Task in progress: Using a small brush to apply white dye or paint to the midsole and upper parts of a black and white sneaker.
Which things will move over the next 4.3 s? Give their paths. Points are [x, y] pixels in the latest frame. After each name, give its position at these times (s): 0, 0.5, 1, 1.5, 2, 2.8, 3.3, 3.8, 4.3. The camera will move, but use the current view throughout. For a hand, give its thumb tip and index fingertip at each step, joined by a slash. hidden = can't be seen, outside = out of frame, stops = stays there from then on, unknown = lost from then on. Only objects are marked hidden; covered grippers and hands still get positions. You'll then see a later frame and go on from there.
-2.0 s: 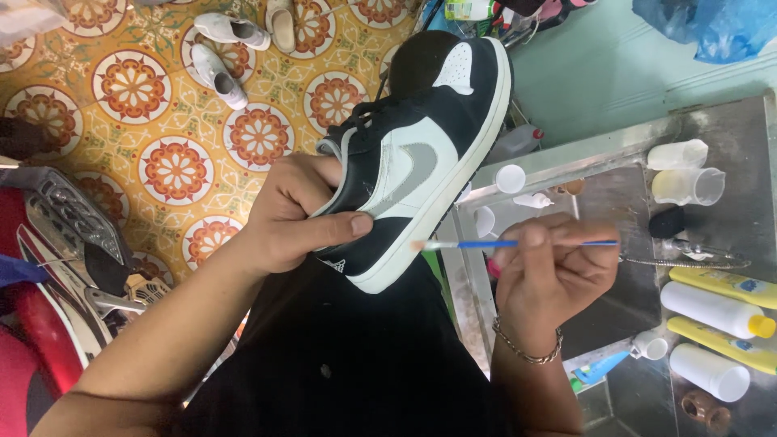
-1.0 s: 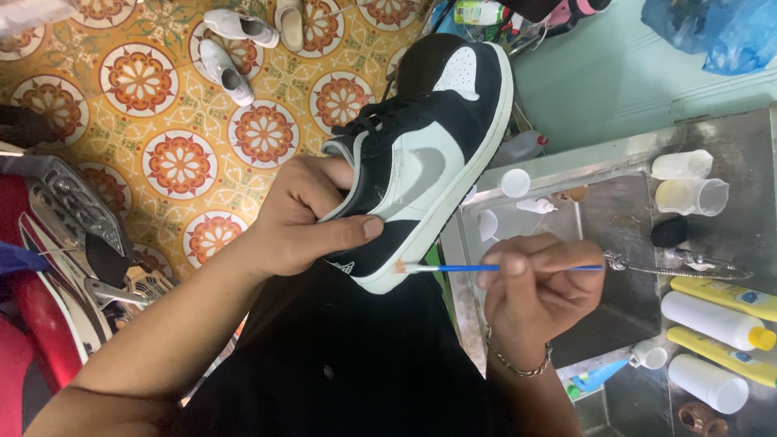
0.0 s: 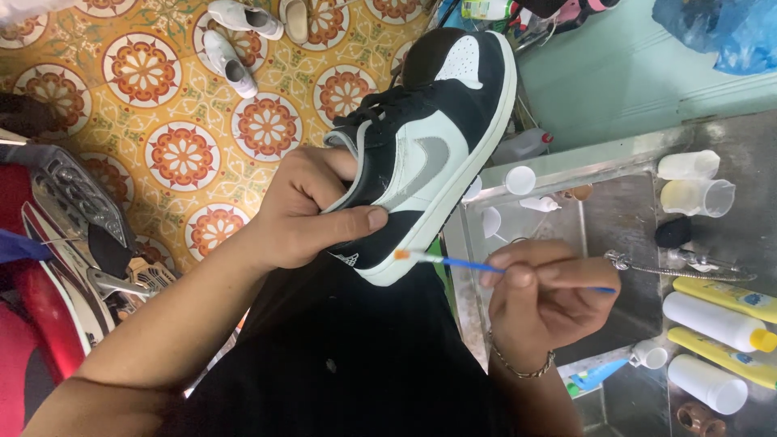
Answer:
black and white sneaker: [421, 158] [425, 162] [421, 164] [336, 120] [317, 114] [432, 150] [421, 167] stops
small blue paintbrush: [504, 272] [538, 237] [530, 251] [536, 192] [501, 201] [539, 238] [522, 250] [539, 234] [561, 237]
left hand: [380, 222]/[324, 235] [377, 225]/[315, 236] [374, 229]/[310, 238] [323, 161]/[282, 172] [302, 171]/[255, 170] [391, 167]/[309, 176] [380, 176]/[295, 181] [378, 181]/[293, 186] [378, 182]/[293, 187]
right hand: [512, 268]/[542, 271] [560, 230]/[581, 240] [551, 247]/[577, 253] [535, 184]/[544, 188] [501, 194]/[509, 198] [561, 241]/[578, 246] [530, 253]/[566, 257] [552, 233]/[579, 241] [586, 232]/[601, 248]

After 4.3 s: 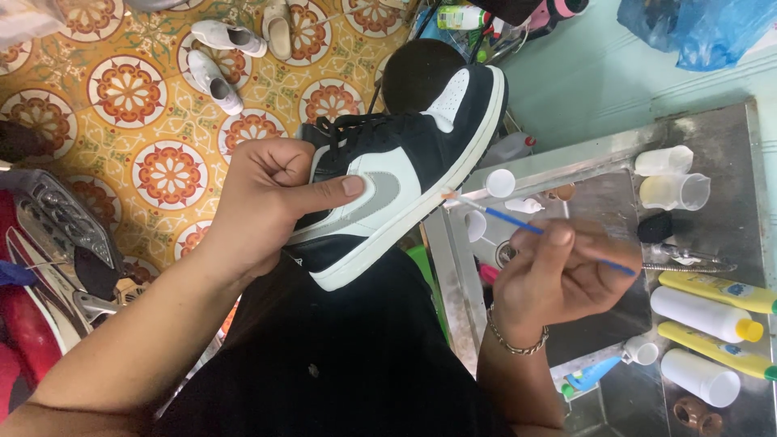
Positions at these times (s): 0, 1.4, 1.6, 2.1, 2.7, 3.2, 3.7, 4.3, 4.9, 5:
black and white sneaker: [397, 174] [400, 171] [397, 172] [397, 175] [392, 179] [378, 151] [294, 107] [348, 160] [384, 191] [383, 191]
small blue paintbrush: [538, 232] [503, 253] [515, 257] [526, 255] [568, 229] [609, 207] [481, 198] [525, 203] [529, 239] [537, 235]
left hand: [355, 187]/[270, 195] [351, 196]/[262, 203] [350, 197]/[260, 207] [347, 201]/[258, 208] [345, 208]/[253, 210] [349, 184]/[290, 164] [276, 153]/[257, 105] [335, 172]/[313, 148] [362, 204]/[343, 171] [360, 204]/[340, 171]
right hand: [561, 226]/[577, 240] [510, 249]/[545, 257] [543, 245]/[567, 259] [546, 243]/[579, 255] [601, 222]/[615, 242] [638, 214]/[651, 219] [484, 194]/[493, 200] [543, 202]/[545, 209] [553, 240]/[565, 249] [564, 236]/[576, 249]

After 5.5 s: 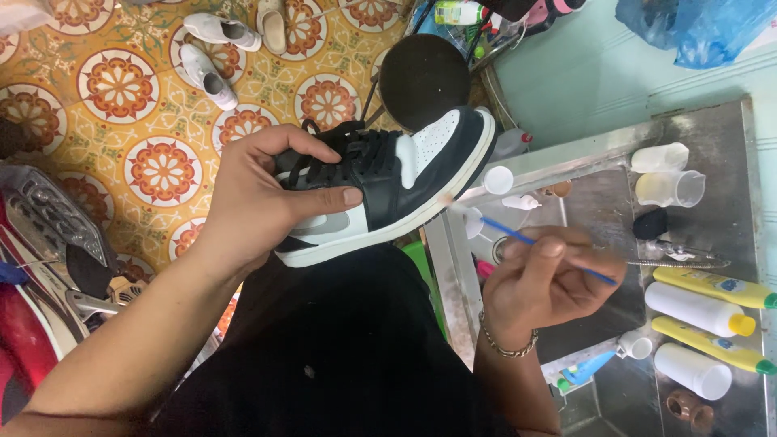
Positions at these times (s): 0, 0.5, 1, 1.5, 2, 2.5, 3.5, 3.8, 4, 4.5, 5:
black and white sneaker: [378, 186] [376, 183] [376, 180] [377, 185] [374, 187] [374, 189] [261, 128] [253, 144] [279, 148] [346, 185] [344, 191]
small blue paintbrush: [528, 240] [489, 259] [500, 257] [549, 234] [528, 251] [550, 233] [472, 196] [497, 201] [515, 192] [528, 223] [513, 246]
left hand: [355, 200]/[335, 166] [353, 197]/[332, 165] [354, 196]/[331, 162] [352, 201]/[331, 167] [349, 202]/[329, 168] [349, 205]/[329, 172] [226, 132]/[227, 129] [223, 149]/[217, 129] [273, 143]/[218, 115] [340, 181]/[291, 131] [336, 190]/[284, 137]
right hand: [557, 238]/[576, 247] [510, 255]/[537, 260] [505, 258]/[538, 266] [561, 231]/[585, 249] [536, 254]/[571, 258] [561, 239]/[596, 251] [473, 190]/[481, 194] [504, 195]/[506, 202] [531, 192]/[530, 199] [559, 221]/[571, 228] [537, 236]/[560, 248]

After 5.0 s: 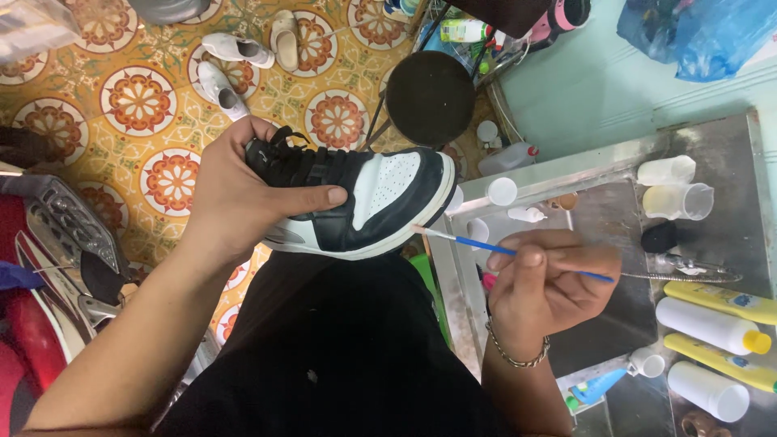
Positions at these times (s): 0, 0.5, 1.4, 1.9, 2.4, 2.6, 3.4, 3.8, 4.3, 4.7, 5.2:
black and white sneaker: [346, 198] [348, 199] [345, 192] [290, 150] [319, 171] [345, 171] [345, 186] [341, 185] [340, 185] [338, 177] [291, 160]
small blue paintbrush: [511, 252] [538, 240] [563, 214] [480, 207] [501, 208] [531, 214] [509, 254] [509, 250] [513, 238] [533, 216] [478, 202]
left hand: [338, 196]/[289, 145] [335, 202]/[285, 144] [332, 198]/[284, 151] [263, 173]/[237, 146] [328, 169]/[278, 132] [352, 175]/[299, 124] [354, 198]/[292, 127] [354, 205]/[290, 130] [355, 216]/[290, 135] [357, 206]/[297, 124] [224, 111]/[226, 145]
right hand: [535, 243]/[558, 255] [559, 237]/[580, 249] [589, 209]/[598, 223] [480, 200]/[488, 207] [513, 205]/[513, 210] [557, 214]/[556, 219] [537, 240]/[551, 242] [535, 238]/[550, 242] [538, 232]/[551, 234] [548, 213]/[560, 220] [478, 196]/[485, 201]

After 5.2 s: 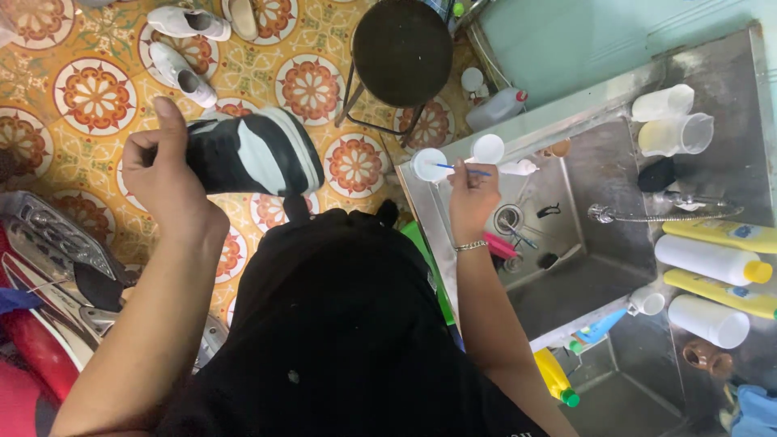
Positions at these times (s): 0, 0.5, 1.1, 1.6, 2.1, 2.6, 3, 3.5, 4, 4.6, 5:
black and white sneaker: [245, 153] [282, 147] [343, 143] [326, 155] [322, 155] [318, 155] [315, 160] [327, 173] [326, 177] [323, 176] [315, 166]
small blue paintbrush: [459, 169] [484, 176] [498, 234] [479, 255] [483, 263] [471, 279] [470, 275] [478, 237] [489, 244] [484, 241] [475, 285]
left hand: [156, 109]/[169, 147] [265, 107]/[226, 124] [342, 91]/[284, 108] [322, 100]/[263, 122] [318, 102]/[260, 123] [314, 102]/[258, 125] [312, 108]/[255, 131] [320, 122]/[261, 143] [324, 134]/[262, 153] [316, 126]/[257, 147] [315, 120]/[262, 136]
right hand: [458, 162]/[467, 166] [496, 170]/[494, 176] [536, 222]/[534, 227] [508, 240]/[518, 237] [512, 259]/[527, 250] [493, 278]/[516, 266] [489, 264]/[520, 256] [499, 228]/[521, 227] [516, 237]/[534, 235] [505, 233]/[527, 232] [485, 274]/[516, 273]

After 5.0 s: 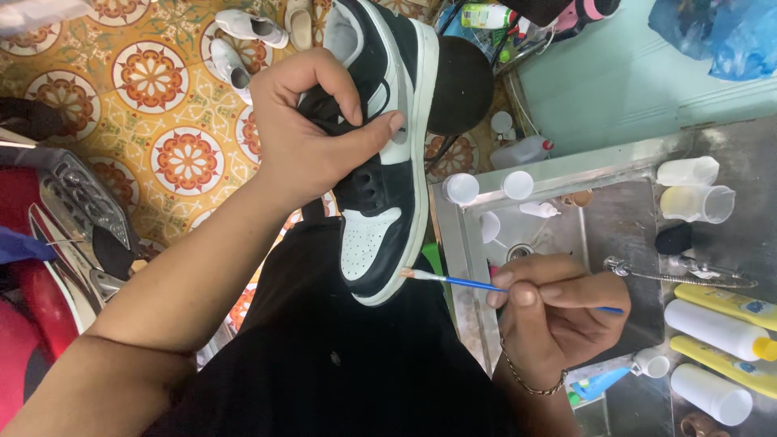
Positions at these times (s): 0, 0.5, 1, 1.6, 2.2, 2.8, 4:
black and white sneaker: [382, 155] [377, 154] [379, 157] [231, 107] [245, 123] [402, 140] [406, 160]
small blue paintbrush: [511, 291] [504, 307] [507, 269] [489, 202] [513, 212] [520, 238] [531, 224]
left hand: [392, 116]/[345, 120] [384, 114]/[340, 121] [387, 120]/[341, 124] [247, 121]/[222, 93] [229, 127]/[222, 119] [404, 111]/[348, 101] [405, 147]/[335, 131]
right hand: [523, 282]/[553, 286] [511, 301]/[548, 298] [523, 259]/[553, 262] [489, 198]/[497, 202] [521, 210]/[522, 212] [554, 236]/[567, 239] [562, 222]/[566, 241]

